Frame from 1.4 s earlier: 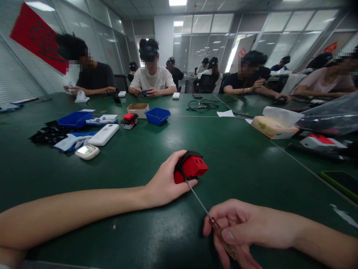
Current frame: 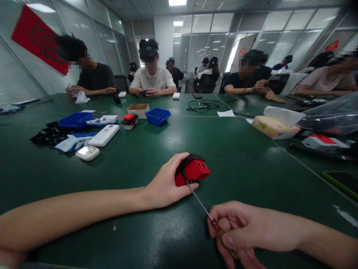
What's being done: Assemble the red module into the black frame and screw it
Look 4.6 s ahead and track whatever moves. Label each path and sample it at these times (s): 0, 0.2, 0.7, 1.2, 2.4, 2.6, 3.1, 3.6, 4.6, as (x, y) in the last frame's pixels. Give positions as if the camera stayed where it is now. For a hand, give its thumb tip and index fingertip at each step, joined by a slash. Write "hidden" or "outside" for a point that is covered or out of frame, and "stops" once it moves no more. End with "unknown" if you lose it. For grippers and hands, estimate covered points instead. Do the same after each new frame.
screwdriver with amber handle: (214, 222) (215, 222) (215, 222) (215, 222) (212, 228) stops
right hand: (225, 245)/(212, 236) (223, 248)/(214, 239) (220, 243)/(210, 242) (217, 244)/(206, 239) (215, 238)/(203, 243) (217, 257)/(200, 244) outside/(201, 246) (223, 266)/(200, 244) (222, 254)/(199, 239)

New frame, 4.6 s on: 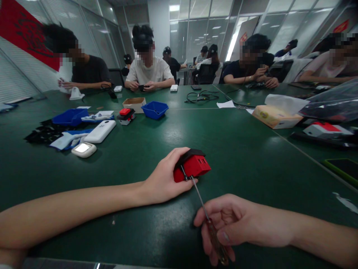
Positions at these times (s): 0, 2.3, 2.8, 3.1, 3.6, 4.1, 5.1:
screwdriver with amber handle: (209, 220) (214, 219) (215, 218) (215, 205) (217, 192) (215, 167) (217, 163)
red module with fitted black frame: (192, 165) (130, 124) stops
red and white module: (126, 116) (126, 116) (126, 116) (126, 116) (126, 116) (134, 122) (158, 142)
black plastic frame: hidden hidden hidden (133, 87) (203, 186) (206, 172) (207, 168)
left hand: (197, 182)/(193, 151) (136, 113)/(125, 106) (140, 111)/(139, 107) (140, 98)/(137, 92) (204, 170)/(211, 161) unknown
right hand: (220, 247)/(197, 232) (225, 239)/(203, 231) (227, 238)/(203, 230) (215, 212)/(208, 218) (211, 190)/(205, 188) (212, 170)/(204, 170) (213, 165)/(207, 163)

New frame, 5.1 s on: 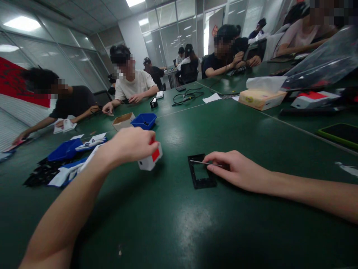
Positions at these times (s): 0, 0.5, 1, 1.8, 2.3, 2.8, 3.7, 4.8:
screwdriver with amber handle: (211, 164) (212, 166) (210, 166) (217, 158) (216, 155) (207, 157) hidden (197, 167)
red and white module: (151, 155) (175, 168) (175, 168) (175, 168) (175, 168) (175, 168) (180, 177) (180, 176)
black plastic frame: (202, 171) (202, 171) (202, 171) (202, 171) (202, 171) (202, 171) (200, 180) (225, 154)
small black clip: hidden hidden hidden (134, 142) (160, 165) stops
left hand: (157, 142)/(149, 143) (147, 122)/(141, 128) (121, 141)/(120, 140) (128, 142)/(126, 142) (159, 163)/(159, 164) (164, 167)/(166, 149) (184, 201)/(178, 164) (183, 198)/(178, 160)
right hand: (207, 168)/(202, 167) (209, 169)/(202, 166) (208, 170)/(201, 164) (210, 164)/(203, 159) (213, 157)/(205, 156) (211, 168)/(204, 168) (210, 178)/(201, 177) (216, 141)/(218, 155)

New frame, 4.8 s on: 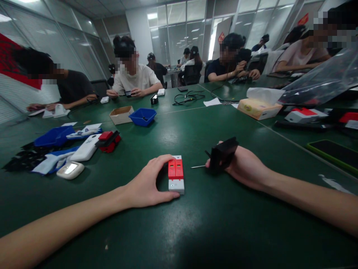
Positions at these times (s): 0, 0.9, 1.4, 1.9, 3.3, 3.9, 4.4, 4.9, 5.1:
red and white module: (176, 173) (176, 174) (174, 175) (176, 175) (174, 183) (172, 187) (172, 179) stops
black plastic frame: (223, 155) (201, 172) (205, 176) (210, 180) (219, 173) (208, 182) (204, 186) (204, 186) (205, 189)
left hand: (176, 196)/(175, 157) (176, 197)/(176, 159) (175, 195)/(179, 162) (176, 199)/(179, 159) (174, 217)/(178, 168) (173, 199)/(174, 175) (177, 199)/(174, 172) (177, 200)/(177, 175) (176, 197)/(176, 172)
right hand: (216, 142)/(215, 156) (204, 172)/(197, 163) (208, 177)/(199, 171) (209, 182)/(193, 172) (222, 154)/(197, 156) (208, 177)/(200, 174) (205, 183)/(200, 179) (205, 184)/(199, 180) (205, 187)/(200, 183)

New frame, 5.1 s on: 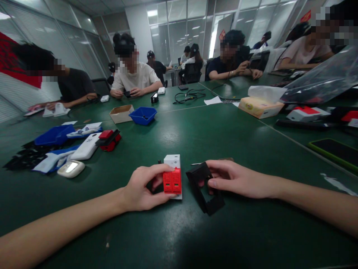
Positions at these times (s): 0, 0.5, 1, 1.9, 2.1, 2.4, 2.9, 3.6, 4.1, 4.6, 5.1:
red and white module: (172, 179) (172, 179) (172, 178) (173, 176) (176, 179) (180, 185) (183, 181) (189, 180) (190, 180) (190, 180) (188, 177)
black plastic frame: (205, 188) (206, 187) (204, 164) (209, 163) (205, 168) (202, 172) (192, 174) (190, 185) (191, 185) (191, 184) (189, 181)
left hand: (176, 196)/(176, 171) (172, 192)/(175, 167) (172, 191)/(176, 167) (173, 190)/(176, 165) (173, 193)/(180, 166) (172, 192)/(183, 170) (176, 208)/(180, 163) (173, 200)/(186, 174) (172, 200)/(190, 176) (173, 199)/(187, 173) (174, 191)/(178, 176)
right hand: (206, 186)/(201, 182) (209, 174)/(205, 162) (217, 175)/(212, 173) (215, 181)/(204, 173) (215, 169)/(206, 161) (213, 169)/(202, 148) (208, 181)/(195, 153) (204, 191)/(193, 165) (204, 193)/(193, 167) (205, 195)/(194, 170) (206, 188)/(193, 167)

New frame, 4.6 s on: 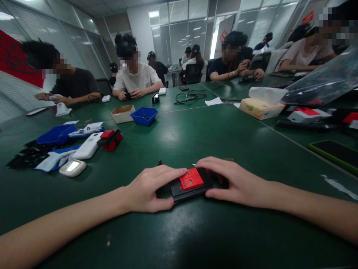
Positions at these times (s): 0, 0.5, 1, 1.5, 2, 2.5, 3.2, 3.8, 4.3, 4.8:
red and white module: (191, 180) (188, 177) (189, 177) (191, 178) (188, 182) (186, 185) (183, 182) (183, 184) (180, 169) (181, 167)
black plastic frame: (191, 185) (189, 181) (190, 174) (191, 169) (187, 193) (183, 197) (181, 193) (178, 193) (176, 177) (180, 182)
small black clip: (161, 163) hidden hidden hidden hidden hidden (158, 158) (161, 165) (160, 166) (171, 183)
left hand: (173, 199)/(187, 173) (175, 191)/(179, 176) (177, 195)/(180, 169) (178, 191)/(180, 167) (173, 173)/(178, 168) (168, 166)/(175, 167) (158, 161)/(165, 157) (162, 159)/(165, 159) (159, 156)/(162, 156) (170, 171)/(176, 172)
right hand: (206, 195)/(194, 170) (206, 189)/(193, 167) (207, 189)/(196, 167) (205, 189)/(197, 168) (202, 181)/(199, 183) (210, 194)/(213, 200) (211, 201)/(202, 191) (199, 199)/(185, 188) (192, 185)/(179, 169) (193, 197)/(180, 182)

